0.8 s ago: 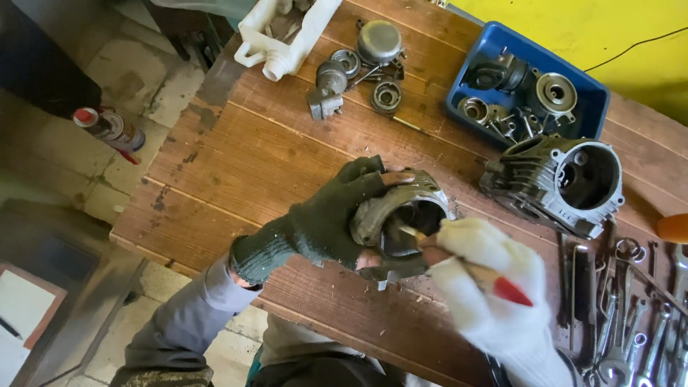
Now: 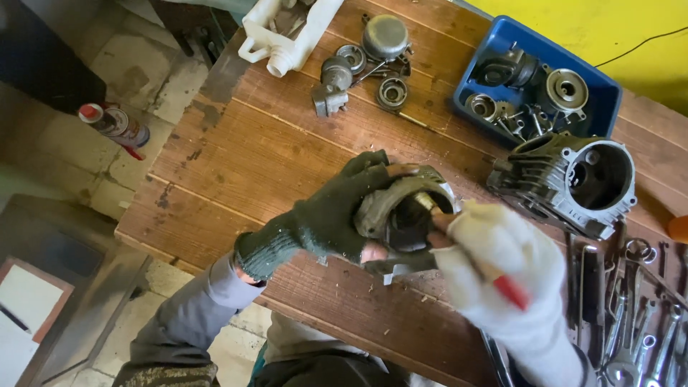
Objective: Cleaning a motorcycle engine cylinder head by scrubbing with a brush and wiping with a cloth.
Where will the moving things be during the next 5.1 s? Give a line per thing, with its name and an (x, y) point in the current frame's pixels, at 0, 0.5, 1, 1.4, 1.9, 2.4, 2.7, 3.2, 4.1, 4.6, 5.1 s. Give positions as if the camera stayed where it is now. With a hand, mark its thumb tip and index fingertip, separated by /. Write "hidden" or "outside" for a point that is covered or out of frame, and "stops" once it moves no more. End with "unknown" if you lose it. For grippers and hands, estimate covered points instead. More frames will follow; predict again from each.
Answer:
small grey metal cylinder head: (406, 223) (409, 227) (418, 234) (424, 243) (417, 248) (421, 250) (422, 250) (431, 253) (441, 260) (453, 257) (452, 255)
wooden brush with red tip: (473, 255) (502, 269) (522, 310) (509, 347) (480, 316) (472, 328) (462, 328) (473, 347) (485, 343) stops
left hand: (385, 258)/(407, 170) (386, 267)/(412, 175) (391, 277)/(416, 186) (398, 304)/(424, 229) (404, 250)/(427, 248) (409, 263)/(426, 247) (409, 257)/(426, 251) (414, 282)/(431, 240) (417, 308)/(436, 237) (427, 312)/(438, 223) (423, 308)/(433, 215)
right hand: (441, 245)/(444, 242) (467, 250)/(460, 259) (491, 293)/(471, 298) (518, 299)/(508, 302) (437, 302)/(437, 296) (431, 300)/(449, 300) (435, 303)/(437, 298) (453, 329)/(461, 319) (462, 323)/(471, 329) (469, 335)/(466, 322) (473, 327)/(468, 320)

